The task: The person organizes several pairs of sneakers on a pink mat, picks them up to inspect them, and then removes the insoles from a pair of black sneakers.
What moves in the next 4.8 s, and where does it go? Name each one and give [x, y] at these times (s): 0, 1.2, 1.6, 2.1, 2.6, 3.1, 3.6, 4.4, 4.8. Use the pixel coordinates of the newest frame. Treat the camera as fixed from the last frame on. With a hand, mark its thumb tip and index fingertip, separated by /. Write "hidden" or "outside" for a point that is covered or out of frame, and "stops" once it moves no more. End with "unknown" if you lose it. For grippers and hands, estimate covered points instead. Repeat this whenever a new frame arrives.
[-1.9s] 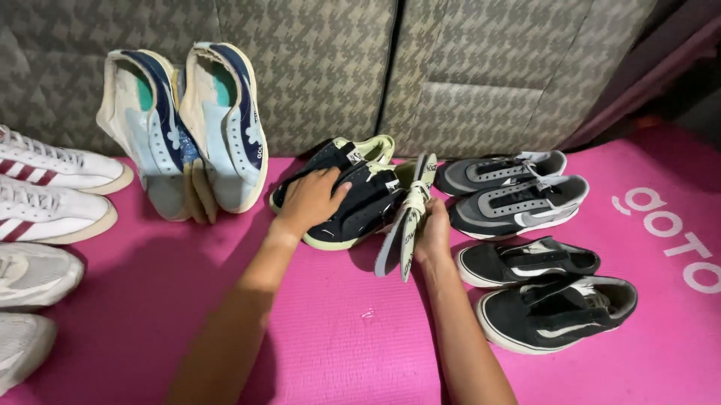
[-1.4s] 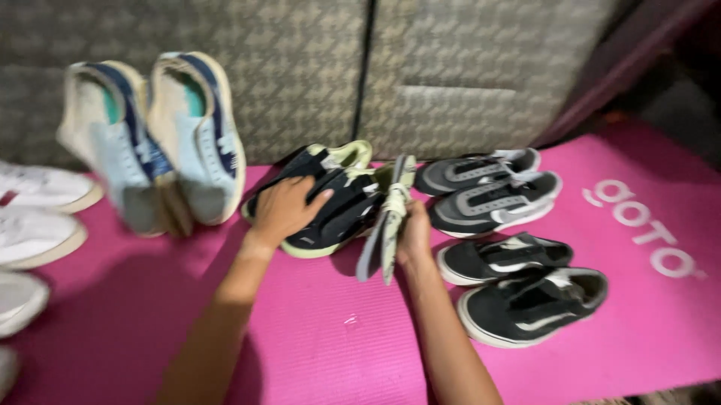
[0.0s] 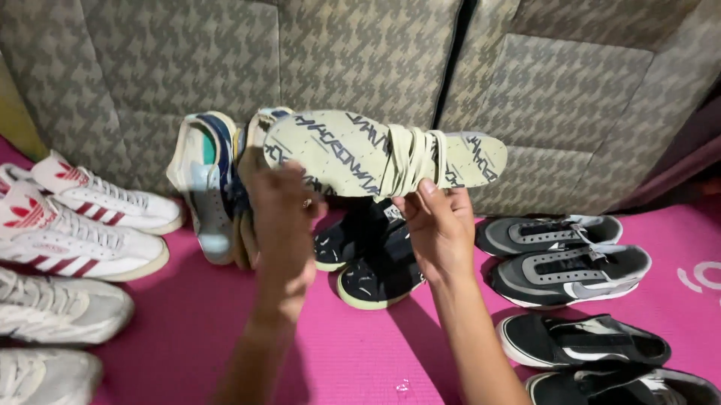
pale green insole with black lettering and gray underside: [377, 155] [329, 193] [333, 166] [370, 269] [317, 195] [326, 169] [373, 249] [294, 155] [313, 167]
bunch of cream shoelaces: [413, 160] [362, 217] [366, 181] [377, 291] [355, 223] [370, 191] [388, 272] [346, 174] [339, 180]
left hand: [297, 173]/[293, 194] [311, 179]/[303, 209] [284, 160]/[293, 173] [336, 195]/[341, 213] [298, 183]/[296, 203] [275, 161]/[281, 169] [321, 191]/[328, 210] [257, 155]/[265, 174] [240, 156]/[247, 138]
right hand: [426, 187]/[431, 177] [429, 228]/[419, 216] [406, 298]/[391, 288] [378, 244]/[370, 225] [444, 249]/[426, 237] [408, 295]/[397, 280] [393, 248]/[378, 226] [431, 274]/[408, 258] [427, 244]/[432, 254]

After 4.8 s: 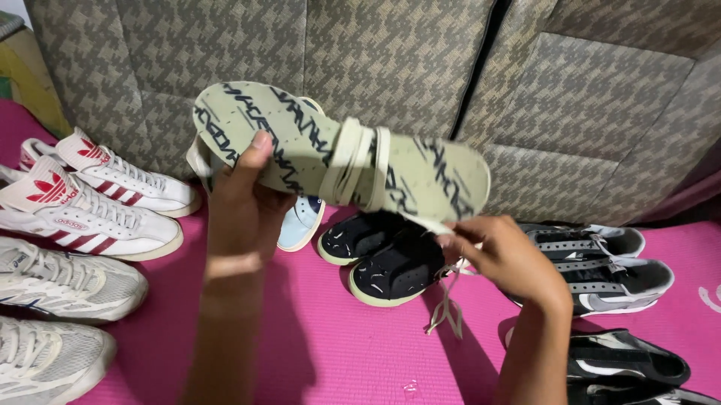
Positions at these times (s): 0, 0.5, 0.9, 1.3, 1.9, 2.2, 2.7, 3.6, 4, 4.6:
pale green insole with black lettering and gray underside: [336, 155] [301, 152] [309, 133] [365, 160] [352, 189] [337, 175] [317, 149] [381, 198] [385, 227] [339, 157]
bunch of cream shoelaces: [360, 171] [374, 180] [360, 174] [396, 197] [403, 219] [405, 211] [405, 245] [408, 240] [419, 261] [429, 264]
left hand: [264, 139]/[270, 122] [270, 141]/[276, 163] [257, 134]/[260, 147] [296, 140]/[303, 158] [299, 152]/[300, 170] [289, 152]/[283, 160] [268, 142]/[251, 153] [309, 161]/[310, 144] [325, 170]/[325, 165] [288, 146]/[286, 160]
right hand: [444, 241]/[448, 252] [569, 192]/[559, 179] [519, 284]/[488, 270] [429, 259]/[421, 230] [467, 199]/[450, 206] [518, 207]/[502, 217] [501, 273]/[487, 266] [423, 282]/[410, 242] [450, 229]/[439, 220] [487, 269]/[466, 254]

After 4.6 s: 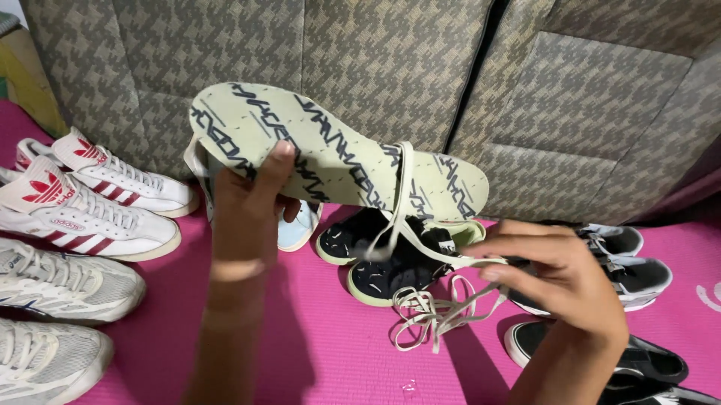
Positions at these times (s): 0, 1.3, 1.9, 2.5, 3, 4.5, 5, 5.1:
pale green insole with black lettering and gray underside: [338, 158] [309, 146] [310, 144] [386, 173] [414, 277] [355, 196] stops
bunch of cream shoelaces: [428, 264] [474, 303] [438, 325] stops
left hand: [286, 146]/[284, 160] [246, 135]/[248, 170] [243, 135]/[251, 158] [353, 186]/[358, 183] [401, 229]/[438, 239] [322, 184]/[367, 174] [326, 186]/[365, 175] [323, 187]/[360, 174]
right hand: [486, 269]/[465, 254] [633, 221]/[620, 209] [486, 296]/[460, 255] [479, 191]/[487, 163] [449, 216]/[462, 168] [377, 214]/[392, 193] [377, 216]/[397, 199] [378, 215]/[397, 199]

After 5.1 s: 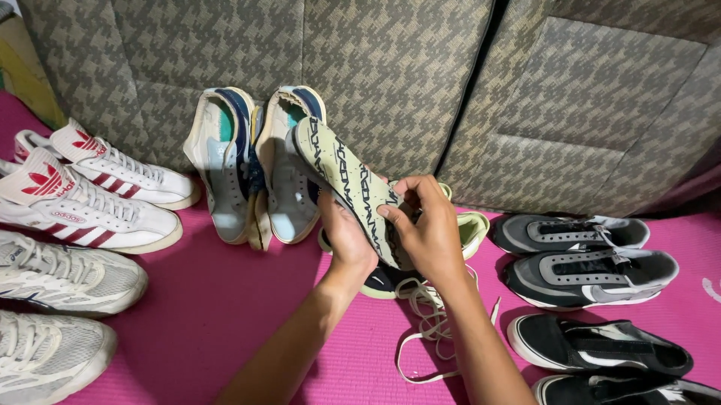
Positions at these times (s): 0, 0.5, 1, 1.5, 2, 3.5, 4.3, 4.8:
pale green insole with black lettering and gray underside: [355, 189] [372, 186] [425, 155] [454, 155] [379, 248] [336, 350] stops
black and pale green striped insole: hidden [323, 169] [373, 172] [343, 171] [290, 148] [484, 161] [473, 160] [450, 187]
black Nike sneaker with pale green sole (right shoe): [359, 222] [359, 222] [359, 222] [359, 222] [359, 222] [392, 214] [389, 207] [383, 209]
left hand: [323, 180]/[361, 166] [344, 169]/[355, 147] [366, 163]/[357, 156] [329, 145]/[323, 143] [262, 125]/[262, 119] [396, 200]/[416, 195] [388, 214]/[384, 214] [378, 219]/[379, 213]
right hand: [378, 208]/[399, 192] [389, 201]/[412, 187] [437, 182]/[455, 180] [453, 181]/[460, 177] [394, 253]/[381, 240] [476, 196]/[507, 166] [469, 186]/[503, 155] [456, 202]/[451, 171]

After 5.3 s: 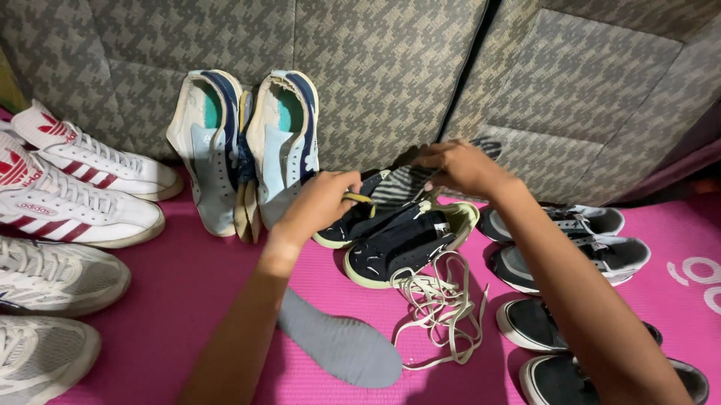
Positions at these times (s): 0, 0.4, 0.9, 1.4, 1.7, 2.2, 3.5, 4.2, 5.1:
pale green insole with black lettering and gray underside: [329, 340] [329, 340] [329, 340] [329, 340] [329, 340] [328, 338] [269, 383] stops
black and pale green striped insole: [419, 178] [384, 196] hidden hidden hidden [433, 183] stops
black Nike sneaker with pale green sole (left shoe): [406, 244] [406, 244] [406, 244] [406, 244] [406, 244] [406, 244] [406, 244] [410, 244] [440, 237]
black Nike sneaker with pale green sole (right shoe): [360, 210] [360, 210] [381, 195] [383, 196] [387, 198] [382, 208] stops
left hand: [352, 208]/[354, 200] [355, 194]/[357, 183] [375, 205]/[380, 165] [375, 209]/[380, 206] [379, 207]/[386, 198] [341, 258]/[354, 237] [357, 273]/[352, 242] [391, 264]/[370, 237] [378, 239]/[380, 235]
right hand: [424, 190]/[413, 164] [386, 212]/[370, 186] [410, 188]/[402, 173] [413, 197]/[404, 177] [423, 185]/[412, 167] [371, 373]/[369, 334] [469, 214]/[470, 206] [458, 221]/[477, 223] [502, 213]/[502, 224]

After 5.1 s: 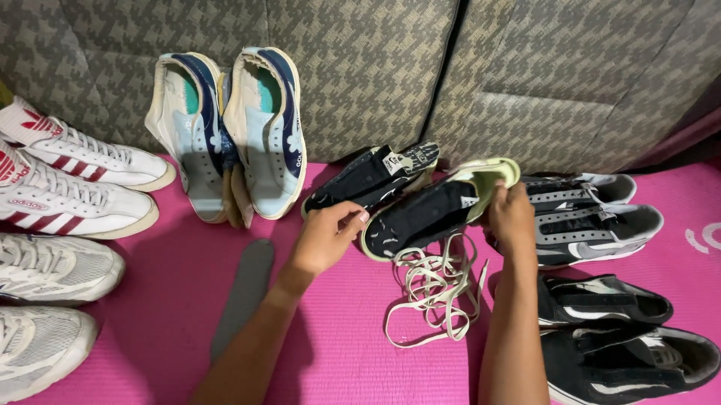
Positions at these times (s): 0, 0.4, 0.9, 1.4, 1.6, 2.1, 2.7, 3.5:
bunch of cream shoelaces: [436, 287] [436, 287] [436, 287] [436, 287] [430, 276] [446, 242] [427, 242] [415, 242]
black Nike sneaker with pale green sole (left shoe): [434, 211] [449, 191] [401, 322] [381, 340] [376, 349] [390, 317] [386, 309] [381, 337]
left hand: [363, 215]/[366, 212] [347, 197]/[352, 199] [300, 241]/[359, 204] [321, 322]/[354, 254] [315, 346]/[337, 282] [320, 330]/[329, 269] [320, 324]/[321, 272] [307, 357]/[314, 302]
right hand: [494, 183]/[497, 195] [522, 150]/[512, 140] [369, 243]/[345, 235] [418, 312]/[394, 251] [425, 349]/[403, 274] [448, 250]/[443, 232] [420, 250]/[418, 228] [438, 231]/[427, 209]

